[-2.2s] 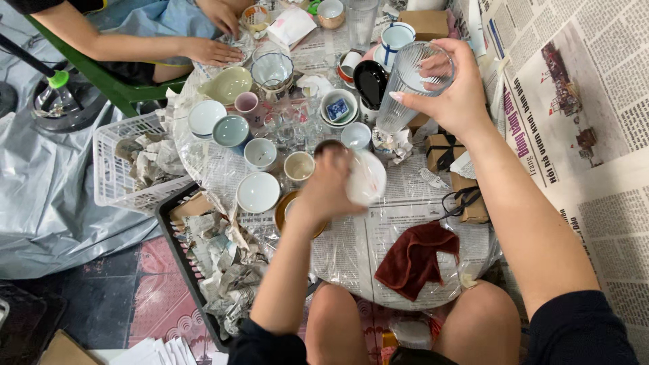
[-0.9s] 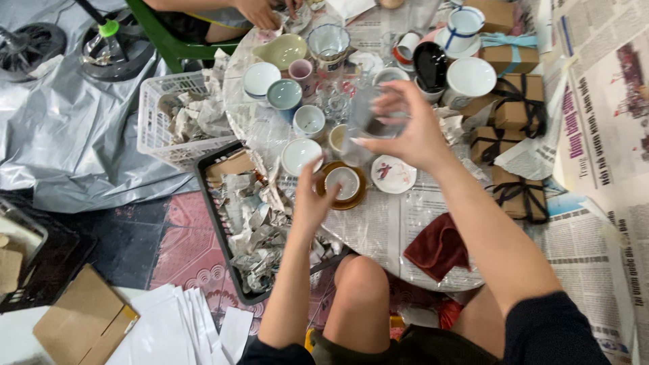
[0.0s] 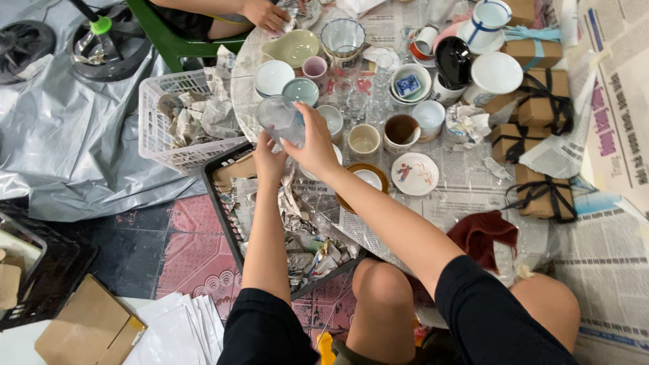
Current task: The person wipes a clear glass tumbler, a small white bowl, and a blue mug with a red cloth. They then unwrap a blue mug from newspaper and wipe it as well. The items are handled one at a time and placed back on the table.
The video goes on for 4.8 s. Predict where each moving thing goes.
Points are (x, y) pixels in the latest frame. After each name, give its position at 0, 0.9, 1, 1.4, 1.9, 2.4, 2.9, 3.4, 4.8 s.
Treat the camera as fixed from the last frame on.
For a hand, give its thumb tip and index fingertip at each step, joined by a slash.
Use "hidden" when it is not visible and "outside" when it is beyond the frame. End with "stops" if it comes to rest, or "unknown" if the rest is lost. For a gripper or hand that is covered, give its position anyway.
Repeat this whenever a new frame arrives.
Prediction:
small white bowl with red pattern: (415, 173) (416, 181) (418, 190) (422, 222) (414, 213) (433, 219) (434, 224) (424, 214) (438, 235)
dark red cloth: (484, 237) (484, 237) (484, 237) (492, 247) (487, 238) (475, 246) (491, 247) (481, 247) (498, 279)
left hand: (290, 137)/(273, 115) (371, 216)/(359, 199) (384, 206)/(366, 192) (404, 214)/(409, 207) (382, 200)/(398, 191) (407, 206)/(425, 202) (412, 205)/(421, 208) (395, 207)/(415, 202) (417, 200)/(432, 191)
right hand: (282, 140)/(295, 102) (418, 181)/(425, 176) (421, 192)/(427, 185) (445, 250)/(456, 218) (490, 203)/(489, 196) (473, 218)/(479, 209) (441, 247)/(444, 233) (421, 247)/(423, 234) (441, 258)/(448, 238)

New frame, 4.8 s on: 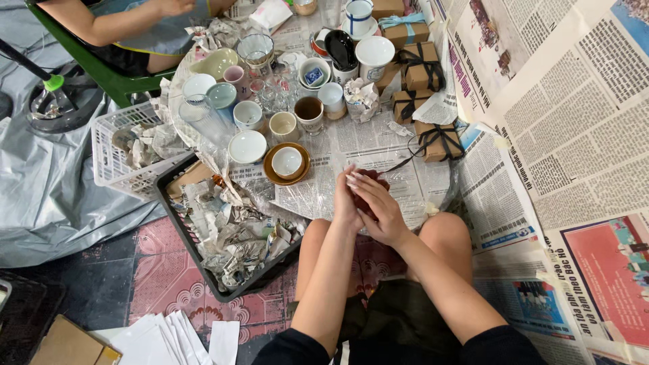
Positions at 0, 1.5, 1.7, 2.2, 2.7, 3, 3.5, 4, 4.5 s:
small white bowl with red pattern: (355, 189) (369, 182) (373, 183) (381, 185) (398, 170) (394, 177) (360, 197) (374, 178) (387, 173)
dark red cloth: (369, 189) (341, 179) (353, 183) (388, 153) (399, 195) (408, 189) (357, 151) (361, 149) (394, 204)
left hand: (342, 169)/(357, 162) (375, 183)/(355, 155) (393, 192)/(384, 161) (375, 175)/(377, 159) (384, 178)/(388, 157) (380, 174)/(387, 171) (353, 178)/(363, 174) (365, 184)/(374, 175) (366, 177)/(373, 175)
right hand: (359, 206)/(355, 183) (378, 178)/(367, 169) (385, 183)/(381, 181) (384, 187)/(377, 160) (427, 165)/(411, 164) (437, 150)/(417, 161) (360, 199)/(353, 186) (387, 164)/(381, 151) (421, 165)/(413, 165)

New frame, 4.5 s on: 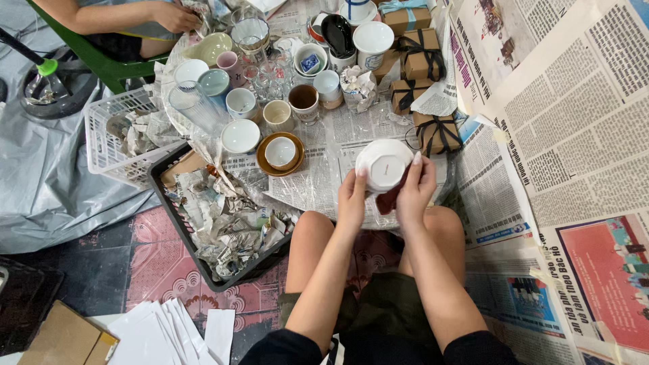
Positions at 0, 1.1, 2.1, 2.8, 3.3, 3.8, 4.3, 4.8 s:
small white bowl with red pattern: (384, 165) (378, 174) (360, 177) (359, 174) (359, 181) (364, 172) (363, 177) (361, 170)
dark red cloth: (390, 197) (396, 188) (384, 186) (380, 187) (382, 184) (381, 193) stops
left hand: (362, 169)/(370, 167) (366, 167)/(366, 165) (353, 169)/(350, 165) (335, 175)/(345, 167) (334, 173)/(350, 168) (335, 174)/(348, 165) (342, 173)/(353, 173) (336, 174)/(347, 166)
right hand: (419, 157)/(411, 157) (399, 152)/(400, 152) (379, 166)/(384, 164) (387, 162)/(388, 161) (383, 167)/(387, 165) (398, 157)/(395, 156) (390, 160)/(392, 158) (388, 157)/(389, 152)

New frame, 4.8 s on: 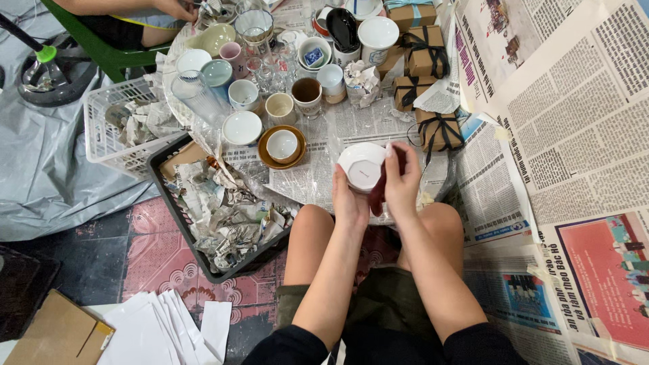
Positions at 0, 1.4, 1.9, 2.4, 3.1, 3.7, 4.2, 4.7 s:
small white bowl with red pattern: (363, 166) (367, 172) (362, 171) (364, 174) (365, 177) (366, 184) (350, 187) (356, 190)
dark red cloth: (382, 187) (385, 189) (388, 180) (385, 186) (385, 191) (389, 189) (376, 170) (377, 174)
left hand: (337, 169)/(348, 162) (356, 164)/(354, 158) (362, 165)/(352, 163) (360, 164)/(353, 160) (341, 170)/(358, 170) (347, 178)/(357, 173) (334, 178)/(357, 164) (328, 177)/(346, 161)
right hand: (390, 153)/(391, 148) (392, 159)/(394, 154) (380, 164)/(384, 157) (386, 160)/(389, 156) (386, 160)/(389, 159) (384, 166)/(388, 165) (365, 186)/(370, 184) (396, 165)/(397, 163)

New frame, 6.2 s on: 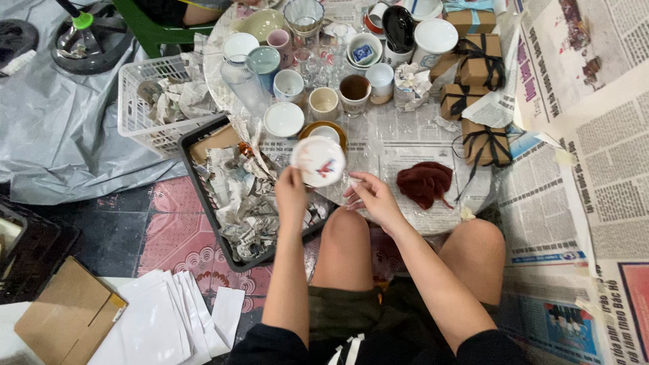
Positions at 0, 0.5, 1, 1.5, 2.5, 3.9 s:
small white bowl with red pattern: (317, 161) (280, 121) stops
newspaper-wrapped mug: (413, 85) (413, 85) (413, 85) (413, 85) (419, 109) (414, 176)
left hand: (298, 167)/(305, 173) (262, 125)/(273, 129) (270, 121)/(264, 123) (376, 152)/(376, 141) (384, 144)/(378, 136) (389, 177)/(394, 161)
right hand: (356, 185)/(349, 176) (363, 194)/(356, 187) (373, 191)/(367, 184) (407, 138)/(416, 126) (396, 124)/(433, 96) (424, 197)/(425, 188)

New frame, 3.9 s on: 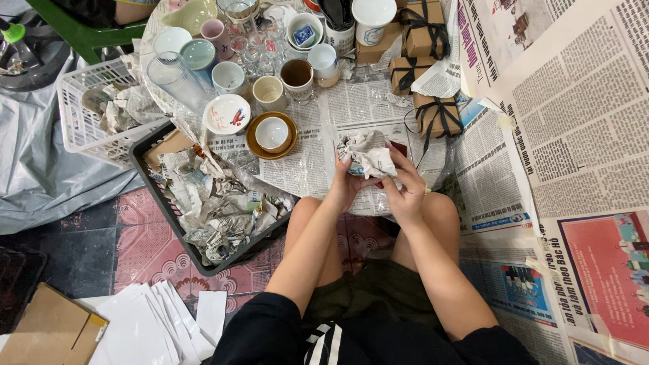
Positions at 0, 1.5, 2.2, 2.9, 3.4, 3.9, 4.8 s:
dark red cloth: (393, 155) (384, 148) (404, 138) stops
newspaper-wrapped mug: (365, 154) (323, 149) (361, 165) (371, 167) stops
left hand: (346, 158)/(353, 141) (305, 154)/(312, 147) (352, 164)/(353, 147) (355, 163)/(355, 149) (354, 159)/(352, 149) (360, 165)/(351, 150) (369, 177)/(364, 158)
right hand: (382, 174)/(381, 164) (394, 148)/(403, 135) (371, 168)/(373, 160) (394, 157)/(398, 154) (376, 167)/(382, 162) (384, 161)/(390, 154) (383, 160)/(380, 164)

